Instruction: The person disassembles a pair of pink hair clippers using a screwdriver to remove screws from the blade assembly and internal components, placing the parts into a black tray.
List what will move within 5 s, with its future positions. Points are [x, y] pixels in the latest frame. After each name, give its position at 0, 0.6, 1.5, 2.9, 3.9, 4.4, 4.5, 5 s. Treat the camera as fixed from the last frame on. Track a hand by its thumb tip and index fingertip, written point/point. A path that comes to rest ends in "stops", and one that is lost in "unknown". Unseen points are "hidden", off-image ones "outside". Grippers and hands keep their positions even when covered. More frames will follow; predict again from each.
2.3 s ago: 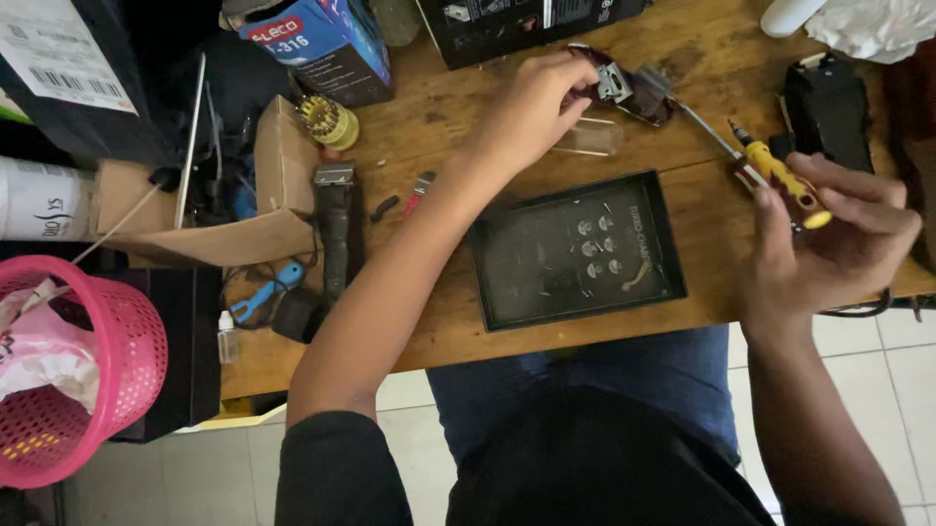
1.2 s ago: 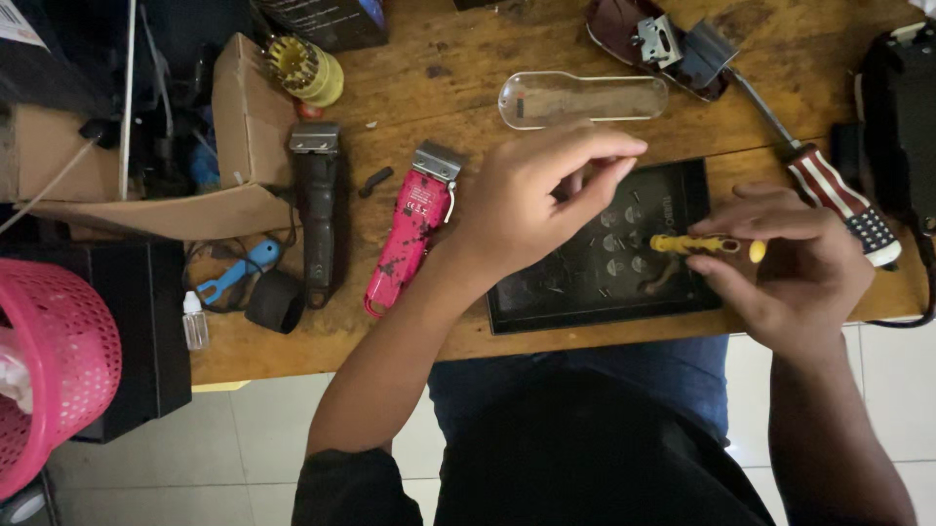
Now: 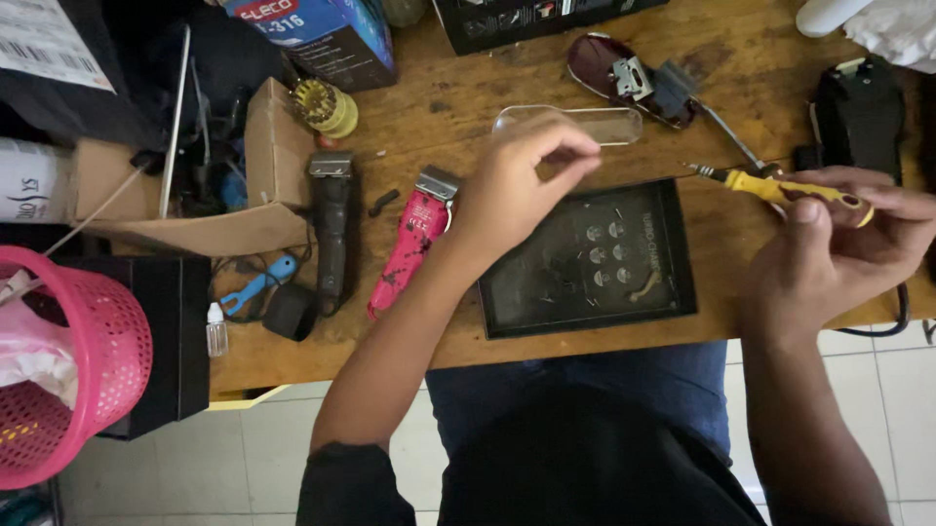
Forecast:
small yellow screwdriver: [775, 190] [760, 195] [699, 197] [733, 187] [738, 181] [737, 190] [725, 201] [649, 254]
left hand: [603, 170]/[593, 160] [617, 55]/[623, 42] [614, 187]/[616, 167] [614, 203]/[617, 190] [618, 47]/[624, 34] [619, 120]/[618, 104] [620, 168]/[623, 141] [590, 190]/[590, 160]
right hand: [801, 197]/[851, 201] [770, 193]/[838, 203] [699, 203]/[751, 190] [777, 185]/[815, 180] [778, 180]/[821, 178] [771, 187]/[813, 180] [752, 195]/[789, 183] [653, 256]/[679, 223]

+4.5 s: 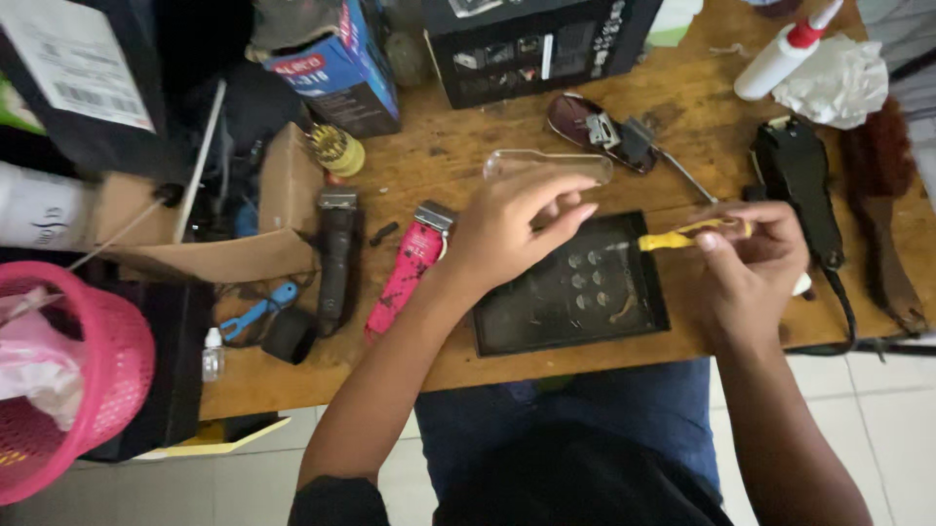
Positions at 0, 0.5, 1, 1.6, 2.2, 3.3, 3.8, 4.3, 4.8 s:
small yellow screwdriver: [682, 238] [620, 284] [651, 267] [668, 246] [705, 219] [622, 270] [652, 257] [672, 247] [693, 228]
left hand: [588, 207]/[589, 186] [564, 226]/[563, 202] [579, 246]/[577, 223] [587, 269]/[596, 247] [577, 172]/[580, 164] [541, 222]/[556, 207] [538, 219]/[554, 203] [581, 254]/[585, 245] [521, 188]/[519, 177]
right hand: [703, 232]/[732, 222] [623, 286]/[643, 256] [662, 261]/[686, 233] [697, 241]/[723, 222] [738, 212]/[769, 214] [634, 279]/[666, 245] [663, 265]/[698, 239] [695, 243]/[729, 229] [718, 228]/[755, 233]

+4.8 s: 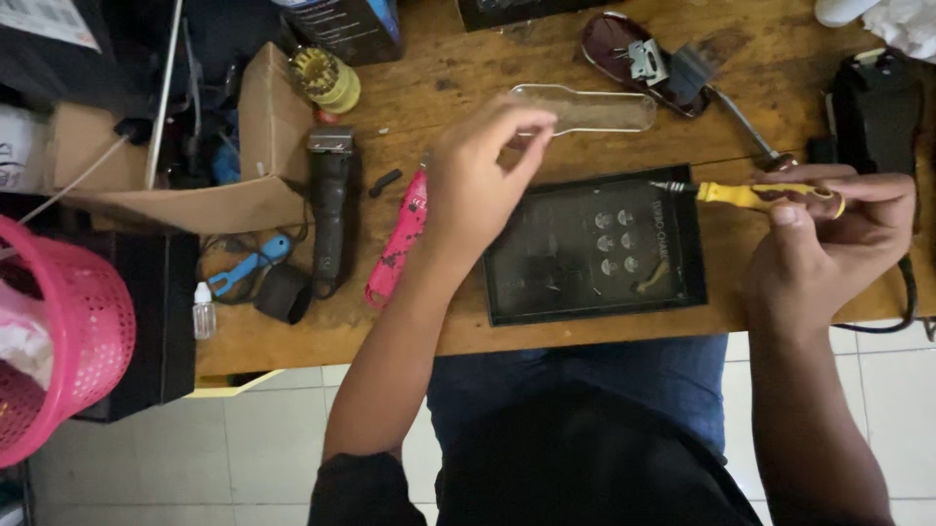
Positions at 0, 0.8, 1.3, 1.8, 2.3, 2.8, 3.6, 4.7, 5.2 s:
small yellow screwdriver: [747, 194] [723, 216] [656, 262] [698, 239] [716, 211] [717, 210] [717, 214] [675, 255] [734, 204]
left hand: [553, 136]/[554, 122] [530, 128]/[532, 111] [604, 204]/[606, 185] [592, 188]/[598, 161] [613, 210]/[620, 185] [607, 209]/[615, 191] [535, 111]/[539, 94] [606, 188]/[610, 178] [626, 219]/[619, 189]
right hand: [780, 197]/[822, 205] [751, 208]/[799, 213] [664, 279]/[701, 240] [721, 253]/[767, 213] [747, 232]/[798, 207] [746, 236]/[791, 210] [744, 234]/[789, 210] [686, 253]/[713, 220] [783, 204]/[814, 200]

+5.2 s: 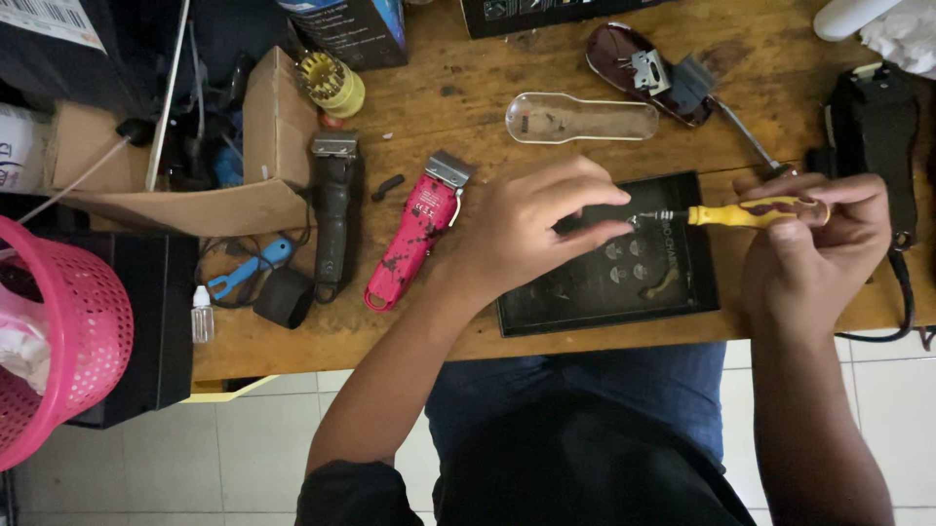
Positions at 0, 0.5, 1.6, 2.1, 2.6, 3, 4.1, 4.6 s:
small yellow screwdriver: [731, 215] [741, 220] [789, 276] [829, 276] [807, 301] [764, 347] stops
pink hair clipper: [417, 232] [417, 232] [417, 232] [407, 239] [419, 223] [393, 252] [490, 335] [478, 335]
large American-flag screwdriver: [782, 172] [782, 172] [782, 172] [782, 172] [782, 172] [811, 184] [824, 271] [780, 286]
left hand: [628, 229]/[621, 200] [629, 231]/[630, 219] [525, 109]/[519, 85] [446, 217]/[410, 165] [448, 221]/[407, 170] [440, 227]/[398, 196] [548, 281]/[522, 229] [543, 277]/[522, 231]
right hand: [780, 215]/[810, 211] [771, 223]/[801, 211] [761, 220]/[796, 211] [780, 190]/[836, 195] [715, 240]/[743, 218] [813, 252]/[842, 232] outside [888, 276]/outside

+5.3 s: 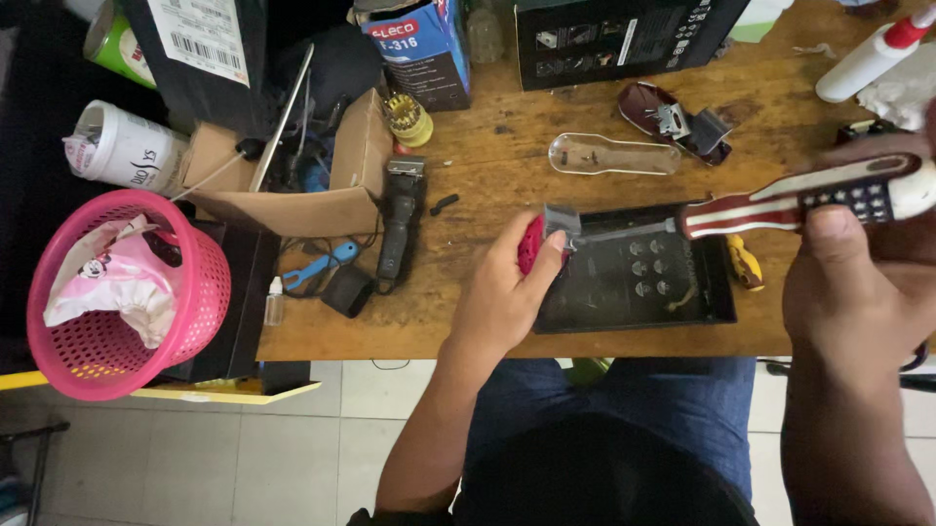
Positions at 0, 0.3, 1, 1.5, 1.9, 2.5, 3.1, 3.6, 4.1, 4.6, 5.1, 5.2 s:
pink hair clipper: [535, 263] [540, 264] [547, 270] [545, 267] [546, 269] [545, 268] [540, 266] [525, 274] [562, 278] [564, 273] [578, 265] [576, 260]
large American-flag screwdriver: [753, 213] [761, 222] [766, 245] [769, 246] [769, 237] [765, 232] [763, 228] [793, 232] [785, 255] [777, 244] [785, 235] [783, 231]
left hand: [561, 238]/[550, 223] [567, 239]/[554, 215] [576, 248]/[570, 231] [576, 245]/[564, 223] [578, 246]/[564, 235] [577, 245]/[567, 227] [570, 244]/[560, 228] [569, 257]/[545, 220] [611, 271]/[599, 244] [617, 267]/[605, 254] [630, 266]/[613, 250] [629, 260]/[611, 259]
right hand: [828, 213]/[861, 179] [854, 222]/[869, 168] [884, 275]/[885, 203] [895, 272]/[872, 233] [886, 253]/[893, 197] [859, 247]/[902, 179] [852, 240]/[870, 209] [892, 255]/[891, 215] [931, 290]/[916, 217] [909, 277]/[896, 213] [872, 259]/[895, 191] [848, 266]/[881, 204]

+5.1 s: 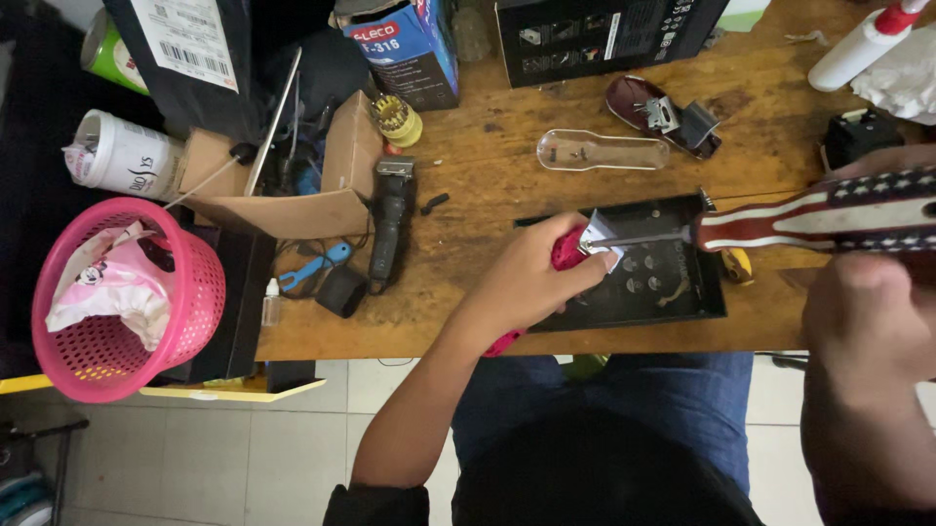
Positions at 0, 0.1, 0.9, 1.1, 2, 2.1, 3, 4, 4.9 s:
large American-flag screwdriver: [763, 226] [761, 223] [744, 219] [748, 222] [751, 212] [750, 222] [752, 206] [748, 200] [751, 216]
left hand: [614, 261]/[599, 244] [614, 255]/[598, 254] [610, 253]/[594, 248] [610, 248]/[593, 247] [604, 249]/[582, 252] [609, 249]/[584, 246] [605, 245]/[577, 253] [600, 245]/[575, 244] [596, 246]/[568, 249]
right hand: [853, 249]/[877, 178] [830, 257]/[864, 192] [845, 238]/[830, 169] [833, 259]/[826, 170] [862, 259]/[876, 167] [875, 293]/[885, 167] [865, 211]/[877, 157] [859, 216]/[884, 142] [834, 231]/[887, 127]

